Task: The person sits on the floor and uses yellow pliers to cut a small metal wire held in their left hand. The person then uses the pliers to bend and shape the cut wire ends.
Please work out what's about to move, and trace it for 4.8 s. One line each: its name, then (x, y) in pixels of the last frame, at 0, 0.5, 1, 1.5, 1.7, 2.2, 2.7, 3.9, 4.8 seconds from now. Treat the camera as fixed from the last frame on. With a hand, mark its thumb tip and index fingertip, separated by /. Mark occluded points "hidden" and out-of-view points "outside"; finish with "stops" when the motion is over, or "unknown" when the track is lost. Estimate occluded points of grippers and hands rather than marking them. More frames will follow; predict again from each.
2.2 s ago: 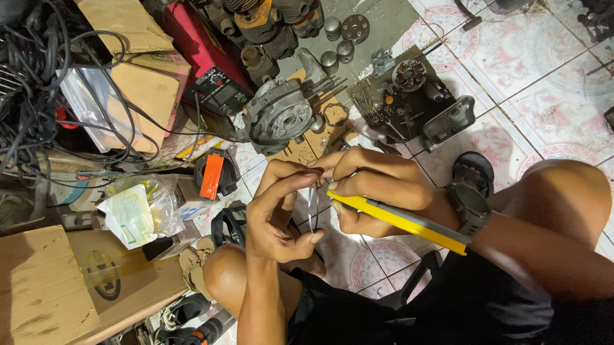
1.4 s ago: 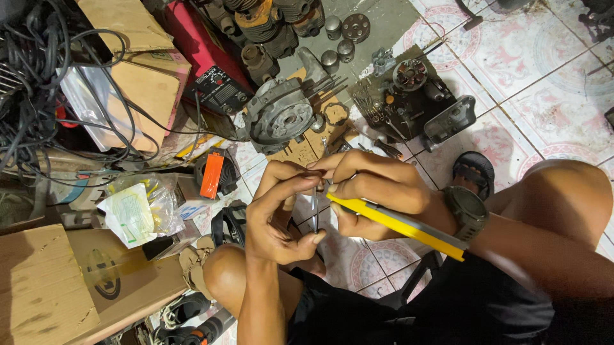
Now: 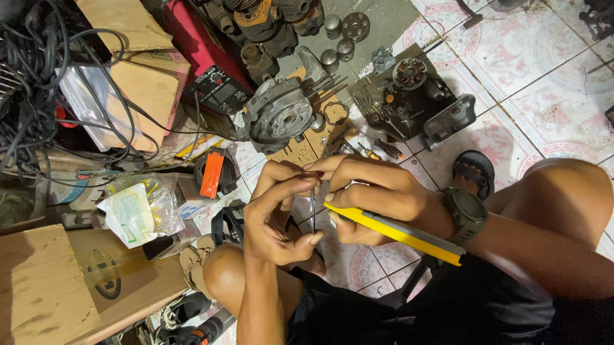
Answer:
right hand: (330, 207)/(334, 206) (331, 210)/(333, 209) (331, 222)/(334, 206) (333, 223)/(335, 206) (335, 221)/(336, 207) (331, 220)/(336, 205) (335, 209)/(340, 197) (333, 217)/(338, 203) (338, 205)/(336, 199)

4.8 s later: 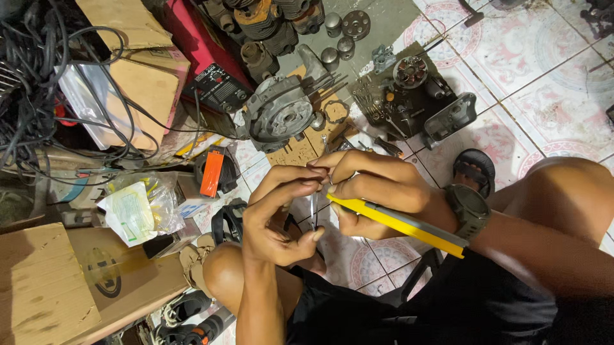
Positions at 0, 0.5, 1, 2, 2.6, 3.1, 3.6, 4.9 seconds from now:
yellow utility knife: (397, 222) (397, 225) (397, 226) (397, 230) (400, 213) (406, 208) (399, 183) (398, 217)
left hand: (321, 229)/(316, 185) (322, 230)/(315, 187) (319, 230)/(314, 189) (321, 230)/(315, 194) (319, 228)/(310, 191) (330, 233)/(313, 176) (340, 232)/(317, 177) (325, 239)/(311, 181)
right hand: (339, 203)/(338, 196) (336, 207)/(335, 200) (335, 211)/(337, 203) (335, 219)/(338, 205) (338, 200)/(340, 194) (344, 197)/(340, 184) (338, 194)/(333, 184) (340, 208)/(327, 195)

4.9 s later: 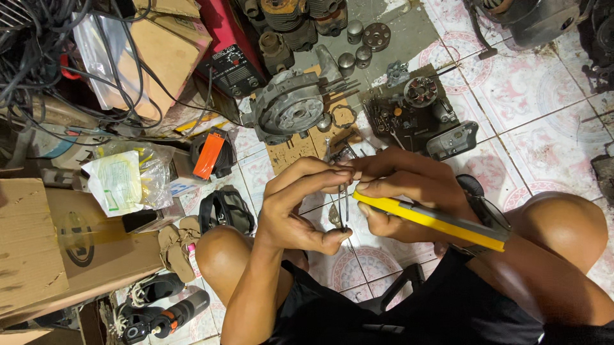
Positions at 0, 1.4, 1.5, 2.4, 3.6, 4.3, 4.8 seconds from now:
yellow utility knife: (430, 219) (429, 232) (430, 229) (431, 228) (431, 229) (430, 228) (485, 196)
right hand: (369, 204)/(363, 188) (366, 199)/(364, 199) (364, 204)/(364, 192) (367, 206)/(367, 196) (369, 202)/(365, 198) (368, 201)/(366, 199) (408, 184)/(410, 170)

